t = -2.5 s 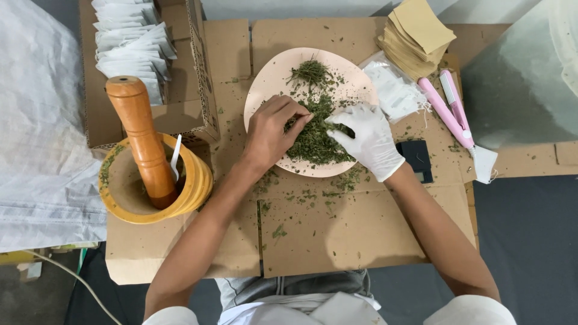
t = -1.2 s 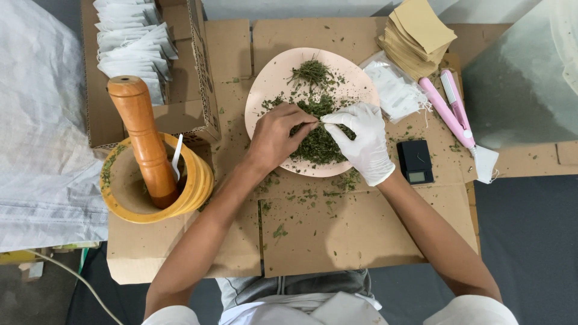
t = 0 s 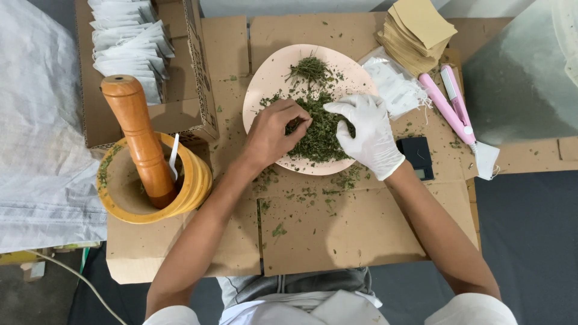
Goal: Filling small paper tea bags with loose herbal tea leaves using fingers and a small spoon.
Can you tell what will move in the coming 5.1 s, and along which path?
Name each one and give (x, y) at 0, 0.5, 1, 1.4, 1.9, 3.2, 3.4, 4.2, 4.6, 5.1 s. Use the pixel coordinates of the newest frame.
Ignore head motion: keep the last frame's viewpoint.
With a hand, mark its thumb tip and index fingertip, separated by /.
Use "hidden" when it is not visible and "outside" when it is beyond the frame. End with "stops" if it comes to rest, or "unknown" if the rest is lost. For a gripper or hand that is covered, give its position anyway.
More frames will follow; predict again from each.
loose green herbal tea leaves: (318, 135) (321, 133) (322, 134) (320, 136) (316, 139) (302, 133) (295, 135) (300, 137) (306, 130) (310, 130)
left hand: (307, 122)/(309, 122) (310, 143)/(305, 135) (308, 135)/(308, 132) (311, 126)/(312, 125) (315, 119)/(318, 118) (290, 97)/(292, 105) (284, 93)/(287, 102) (281, 93)/(285, 100) (285, 94)/(287, 101) (286, 94)/(287, 103)
right hand: (339, 122)/(326, 110) (333, 118)/(334, 116) (332, 117)/(333, 115) (333, 119)/(332, 114) (327, 124)/(327, 117) (303, 133)/(305, 114) (300, 134)/(302, 121) (300, 125)/(292, 119) (324, 135)/(316, 100) (330, 122)/(317, 104)

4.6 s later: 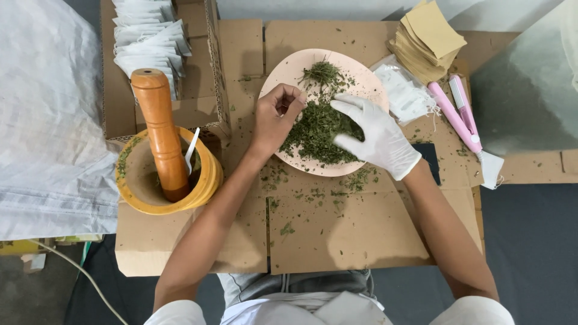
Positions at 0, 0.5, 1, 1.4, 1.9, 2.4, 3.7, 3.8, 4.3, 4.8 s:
loose green herbal tea leaves: (319, 132) (323, 132) (326, 132) (325, 132) (325, 132) (323, 132) (327, 131) (322, 134) (324, 135) (330, 138)
left hand: (300, 95)/(302, 103) (302, 96)/(302, 104) (302, 96)/(303, 103) (303, 97)/(303, 103) (303, 97)/(304, 103) (306, 99)/(306, 105) (311, 102)/(312, 109) (312, 103)/(312, 110) (317, 113)/(318, 117) (326, 122)/(328, 124)
right hand: (337, 137)/(330, 102) (343, 125)/(332, 107) (353, 159)/(353, 126) (357, 125)/(340, 108) (354, 122)/(343, 108) (343, 123)/(340, 116) (356, 122)/(336, 107) (338, 132)/(329, 121) (334, 127)/(333, 126) (340, 122)/(341, 117)

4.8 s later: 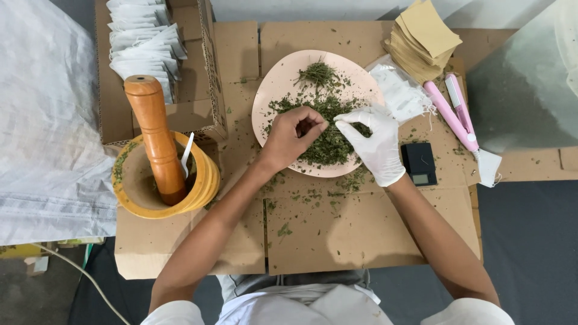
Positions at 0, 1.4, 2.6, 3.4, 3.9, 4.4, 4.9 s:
left hand: (320, 124)/(322, 126) (329, 127)/(332, 128) (303, 103)/(307, 110) (299, 99)/(303, 107) stops
right hand: (334, 124)/(335, 119) (335, 126)/(339, 128) (326, 129)/(321, 112) (338, 133)/(316, 112) (347, 123)/(333, 111) (374, 125)/(372, 119) (382, 132)/(371, 126)

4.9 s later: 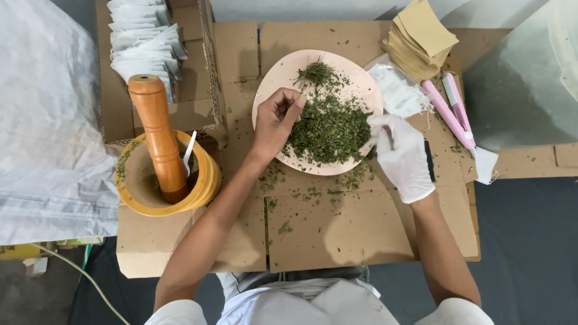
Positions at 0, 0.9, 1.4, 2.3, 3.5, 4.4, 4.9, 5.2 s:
loose green herbal tea leaves: (328, 131) (319, 131) (307, 133) (323, 135) (322, 134) (328, 136) (324, 139) (323, 140)
left hand: (302, 98)/(302, 106) (303, 98)/(304, 107) (298, 96)/(301, 104) (298, 94)/(299, 104) (306, 102)/(306, 110) (320, 117)/(322, 121) (326, 119)/(329, 119) (326, 122)/(328, 119)
right hand: (382, 130)/(370, 124) (325, 152)/(331, 108) (296, 147)/(291, 107) (349, 116)/(335, 108) (344, 133)/(338, 127) (336, 121)/(335, 115) (333, 119)/(330, 111) (334, 118)/(331, 111)

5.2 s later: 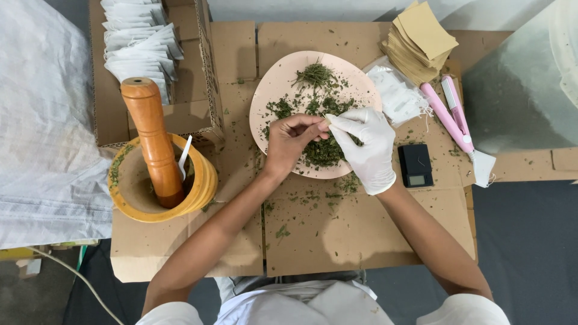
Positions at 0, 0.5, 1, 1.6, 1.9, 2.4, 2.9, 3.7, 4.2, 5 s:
left hand: (325, 126)/(327, 123) (319, 118)/(322, 121) (306, 109)/(307, 116) (303, 105)/(304, 114) stops
right hand: (333, 123)/(330, 115) (335, 120)/(328, 113) (331, 125)/(336, 111) (344, 125)/(336, 114) (338, 148)/(338, 119) (338, 135)/(329, 109) (342, 124)/(333, 119) (345, 120)/(329, 112) (343, 118)/(338, 110) (343, 115)/(339, 111)

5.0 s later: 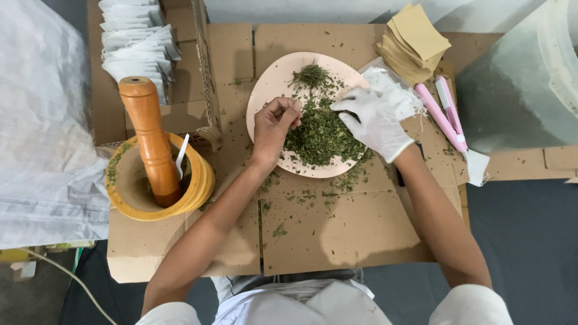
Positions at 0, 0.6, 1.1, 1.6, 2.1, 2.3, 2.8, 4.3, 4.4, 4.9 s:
loose green herbal tea leaves: (322, 135) (323, 136) (316, 141) (316, 141) (316, 141) (316, 141) (316, 141) (302, 144) (304, 145) (311, 138)
left hand: (297, 104)/(298, 112) (302, 110)/(302, 116) (313, 116)/(314, 120) (317, 122)/(321, 119) (312, 117)/(311, 119) (308, 114)/(306, 119) (294, 105)/(298, 105) (249, 89)/(264, 85) stops
right hand: (338, 116)/(334, 111) (331, 113)/(333, 112) (322, 117)/(321, 114) (321, 121)/(321, 122) (322, 119)/(318, 118) (307, 123)/(310, 109) (311, 94)/(312, 94) (284, 114)/(266, 113) (292, 122)/(278, 127) (300, 144)/(288, 151)

